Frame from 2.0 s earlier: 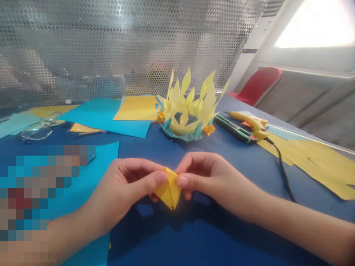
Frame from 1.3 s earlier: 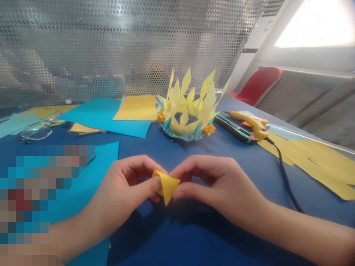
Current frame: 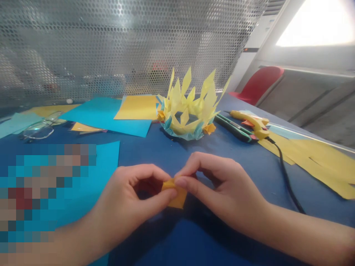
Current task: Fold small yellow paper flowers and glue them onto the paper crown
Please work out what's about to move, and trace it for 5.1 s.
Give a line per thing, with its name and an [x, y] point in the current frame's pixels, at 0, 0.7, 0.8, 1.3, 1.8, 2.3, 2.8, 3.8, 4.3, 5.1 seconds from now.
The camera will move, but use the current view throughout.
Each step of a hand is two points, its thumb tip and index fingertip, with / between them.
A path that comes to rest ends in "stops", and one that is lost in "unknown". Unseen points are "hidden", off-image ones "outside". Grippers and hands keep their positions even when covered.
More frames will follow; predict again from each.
small folded yellow paper: [176, 194] [165, 168] [168, 171] [170, 175] [165, 171] [164, 170] [162, 177] [165, 179] [162, 187] [167, 171]
left hand: [179, 189]/[176, 194] [166, 169]/[162, 172] [167, 170]/[165, 172] [174, 178]/[170, 171] [172, 175]/[171, 167] [169, 175]/[174, 154] [170, 185]/[175, 157] [167, 183]/[173, 160] [177, 198]/[180, 174] [181, 186]/[178, 167]
right hand: [173, 180]/[181, 189] [174, 172]/[176, 173] [175, 171]/[177, 171] [179, 168]/[173, 164] [181, 171]/[169, 165] [176, 172]/[169, 153] [174, 176]/[167, 161] [167, 202]/[175, 177] [163, 204]/[170, 187] [168, 181]/[180, 161]

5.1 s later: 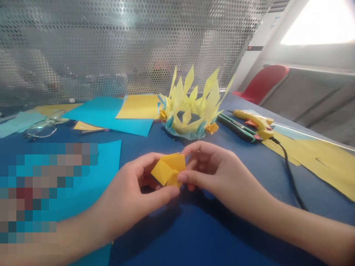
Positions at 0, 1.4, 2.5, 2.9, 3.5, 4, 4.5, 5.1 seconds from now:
small folded yellow paper: [169, 170] [168, 169] [171, 184] [166, 173] [166, 172] [170, 172] [168, 169] [167, 169]
left hand: [184, 186]/[181, 167] [173, 172]/[171, 181] [168, 163]/[170, 166] [167, 161]/[166, 152] [167, 164]/[167, 155] [169, 160]/[169, 149] [164, 159]/[156, 151] [166, 161]/[164, 167]
right hand: [171, 181]/[183, 160] [168, 190]/[180, 184] [191, 176]/[184, 184] [182, 177]/[176, 173] [178, 174]/[167, 168] [179, 176]/[163, 167] [174, 175]/[183, 165] [177, 176]/[172, 158]

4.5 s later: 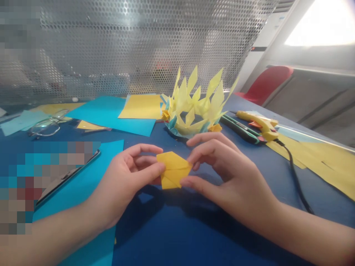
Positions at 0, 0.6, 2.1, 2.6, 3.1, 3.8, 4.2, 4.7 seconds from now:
small folded yellow paper: [174, 170] [173, 171] [175, 181] [177, 169] [186, 165] [179, 182] [187, 170] [192, 177]
left hand: [170, 161]/[161, 151] [172, 162]/[169, 168] [184, 187]/[171, 175] [180, 174]/[168, 161] [181, 171]/[171, 157] [174, 169]/[174, 149] [186, 192]/[186, 170] [185, 189]/[188, 166]
right hand: [180, 177]/[189, 167] [183, 178]/[178, 159] [179, 180]/[182, 165] [181, 177]/[190, 167] [181, 179]/[181, 157] [177, 198]/[186, 196] [183, 179]/[186, 174] [191, 183]/[192, 181]

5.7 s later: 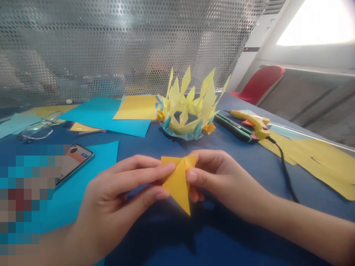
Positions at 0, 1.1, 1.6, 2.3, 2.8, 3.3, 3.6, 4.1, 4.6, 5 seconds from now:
small folded yellow paper: [179, 180] [180, 178] [178, 179] [178, 180] [173, 177] [170, 187] [171, 189] [168, 179] stops
left hand: [162, 185]/[178, 166] [165, 187]/[178, 167] [166, 187]/[180, 171] [166, 182]/[176, 178] [164, 169]/[151, 167] [171, 178]/[167, 184] [176, 187]/[170, 186] [168, 170]/[165, 169] [171, 175]/[168, 184] [168, 171]/[171, 183]
right hand: [177, 186]/[183, 184] [178, 180]/[179, 175] [170, 181]/[174, 172] [166, 189]/[174, 177] [166, 189]/[164, 176] [169, 187]/[165, 192] [168, 187]/[166, 193] [171, 175]/[163, 154] [174, 179]/[163, 159] [173, 175]/[161, 155]

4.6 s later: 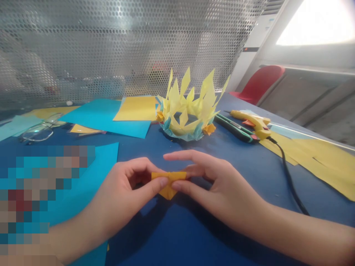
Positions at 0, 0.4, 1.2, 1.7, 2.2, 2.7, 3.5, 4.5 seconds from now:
small folded yellow paper: [169, 184] [168, 184] [169, 189] [163, 186] [161, 179] [159, 186] [161, 185] [164, 191]
left hand: [171, 177]/[168, 186] [168, 173]/[171, 186] [171, 181]/[175, 187] [163, 183]/[164, 183] [166, 189]/[163, 184] [164, 186]/[161, 196] [175, 188]/[165, 202] [176, 183]/[165, 196]
right hand: [174, 182]/[162, 161] [173, 177]/[161, 157] [172, 172]/[159, 159] [165, 205]/[156, 167] [166, 195]/[169, 185] [165, 200]/[167, 187] [164, 190]/[180, 190] [172, 177]/[166, 175]

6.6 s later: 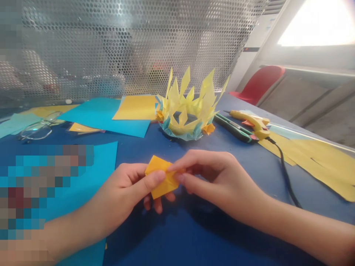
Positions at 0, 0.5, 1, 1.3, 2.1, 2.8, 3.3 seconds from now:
left hand: [171, 170]/[176, 190] [171, 178]/[173, 194] [168, 190]/[175, 196] [169, 191]/[169, 201] [169, 177]/[171, 165] [169, 176]/[165, 183] [169, 177]/[166, 179]
right hand: [177, 176]/[171, 178] [174, 188]/[166, 186] [172, 186]/[181, 192] [176, 195]/[180, 188] [171, 180]/[174, 180] [172, 187]/[175, 175] [169, 187]/[171, 191]

